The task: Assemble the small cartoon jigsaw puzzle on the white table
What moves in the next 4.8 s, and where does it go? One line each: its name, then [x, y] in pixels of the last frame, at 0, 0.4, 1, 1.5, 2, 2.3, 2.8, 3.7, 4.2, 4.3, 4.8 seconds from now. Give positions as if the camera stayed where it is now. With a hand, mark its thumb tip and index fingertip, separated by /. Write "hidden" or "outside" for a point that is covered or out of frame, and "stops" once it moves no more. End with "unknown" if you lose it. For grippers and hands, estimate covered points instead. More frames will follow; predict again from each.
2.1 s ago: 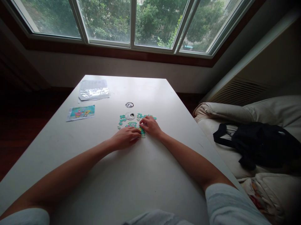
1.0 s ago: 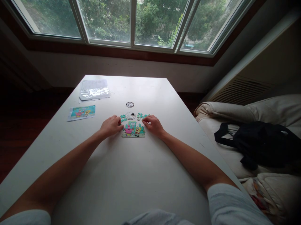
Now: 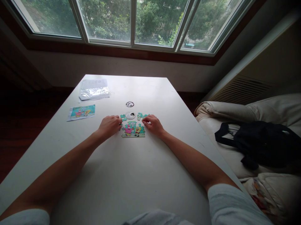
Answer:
small turquoise jigsaw piece: [121, 122] [121, 122] [130, 122] [134, 124] [135, 123] [140, 121] [137, 124] stops
left hand: [121, 125]/[121, 126] [121, 125]/[122, 124] [130, 124]/[129, 121] [133, 126]/[131, 124] [133, 126]/[132, 126] [133, 129]/[134, 130] [133, 131]/[136, 131] [134, 131]/[136, 131] [134, 130]/[137, 130] [134, 130]/[137, 129] [134, 132]/[139, 129]
right hand: [144, 122]/[143, 123] [144, 122]/[143, 123] [140, 124]/[140, 125] [136, 126]/[137, 126] [138, 126]/[138, 125] [141, 123]/[140, 121] [140, 125]/[137, 124] [139, 125]/[138, 125] [138, 125]/[138, 125] [139, 125]/[138, 125] [142, 125]/[140, 126]

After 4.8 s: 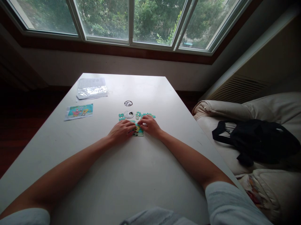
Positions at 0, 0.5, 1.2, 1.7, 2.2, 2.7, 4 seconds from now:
left hand: [133, 131]/[138, 128] [133, 132]/[137, 129] [133, 131]/[137, 129] [123, 120]/[124, 118] [126, 123]/[128, 120] [129, 128]/[131, 121] [121, 115]/[125, 111]
right hand: [141, 124]/[138, 125] [140, 124]/[137, 125] [140, 124]/[138, 125] [142, 122]/[139, 123] [152, 113]/[149, 113] [153, 113]/[149, 112] [138, 121]/[136, 114]

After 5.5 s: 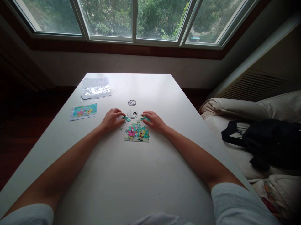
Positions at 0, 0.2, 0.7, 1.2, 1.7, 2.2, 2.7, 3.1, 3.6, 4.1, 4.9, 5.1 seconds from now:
small turquoise jigsaw piece: [127, 119] [128, 119] [129, 121] [129, 122] [128, 122] [127, 120] [131, 118] [135, 122] [136, 124] [143, 120] stops
left hand: [124, 120]/[126, 117] [126, 120]/[128, 119] [128, 122]/[131, 121] [128, 123]/[130, 122] [128, 123]/[129, 123] [127, 122]/[128, 122] [130, 120]/[130, 117] [134, 123]/[132, 119] [134, 124]/[132, 124] [128, 121]/[128, 122] stops
right hand: [144, 121]/[141, 116] [144, 121]/[141, 116] [144, 121]/[141, 116] [144, 121]/[141, 116] [144, 121]/[141, 117] [144, 121]/[141, 116] [144, 121]/[141, 116] [141, 121]/[139, 120] [139, 124]/[140, 123] [143, 121]/[146, 120] [144, 120]/[143, 118] [143, 120]/[142, 118]

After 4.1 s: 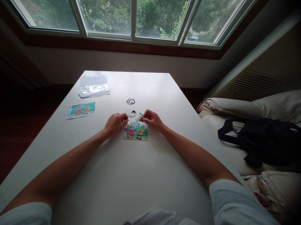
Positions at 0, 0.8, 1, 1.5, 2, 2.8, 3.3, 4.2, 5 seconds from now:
partly assembled cartoon puzzle: [135, 132] [135, 132] [135, 132] [135, 132] [136, 132] [142, 127] stops
left hand: [127, 120]/[127, 121] [127, 120]/[127, 121] [127, 120]/[128, 121] [129, 121]/[129, 122] [132, 133]/[131, 133] [144, 150]/[147, 137] [146, 147]/[148, 134] [149, 149]/[148, 134] [146, 146]/[145, 134]
right hand: [142, 120]/[145, 119] [142, 119]/[142, 117] [142, 119]/[140, 117] [140, 120]/[140, 118] [141, 119]/[140, 116] [141, 118]/[140, 118] [140, 119]/[138, 118] [136, 122]/[133, 122] [134, 124]/[133, 124]

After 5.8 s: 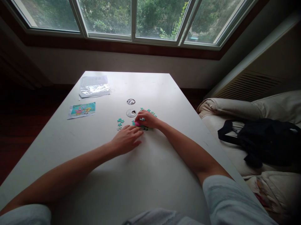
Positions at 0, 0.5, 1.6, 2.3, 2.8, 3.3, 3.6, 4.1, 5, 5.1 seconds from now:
pale green corner jigsaw piece: [119, 128] [119, 127] [120, 125] [122, 126] [127, 127] [128, 127] [128, 127] stops
left hand: [140, 140]/[143, 133] [120, 130]/[122, 128] [122, 128]/[123, 126] [121, 129]/[123, 127] [125, 130]/[126, 127] [127, 129]/[128, 127] [128, 129]/[128, 128] [128, 129]/[128, 128] [117, 118]/[119, 119] [116, 119]/[118, 119]

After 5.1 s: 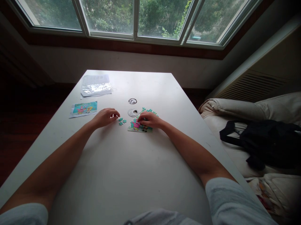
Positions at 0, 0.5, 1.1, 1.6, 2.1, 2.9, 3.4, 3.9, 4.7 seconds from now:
partly assembled cartoon puzzle: [141, 127] [140, 129] [140, 129] [141, 131] [141, 130] [141, 130] [142, 129] [140, 130] [133, 128]
pale green corner jigsaw piece: [130, 129] [129, 132] [129, 132] [131, 136] [130, 135] [130, 135] hidden hidden hidden
left hand: [118, 118]/[119, 118] [120, 121]/[120, 121] [123, 125]/[123, 124] [120, 120]/[123, 118] [123, 124]/[126, 120] [127, 126]/[131, 122] [134, 135]/[140, 127] [134, 136]/[140, 131] [130, 129]/[131, 125]
right hand: [140, 122]/[138, 123] [140, 124]/[138, 124] [140, 124]/[137, 125] [141, 122]/[138, 123] [152, 109]/[148, 108] [147, 114]/[145, 114] [146, 115]/[143, 114] [147, 114]/[145, 113] [145, 117]/[144, 115]

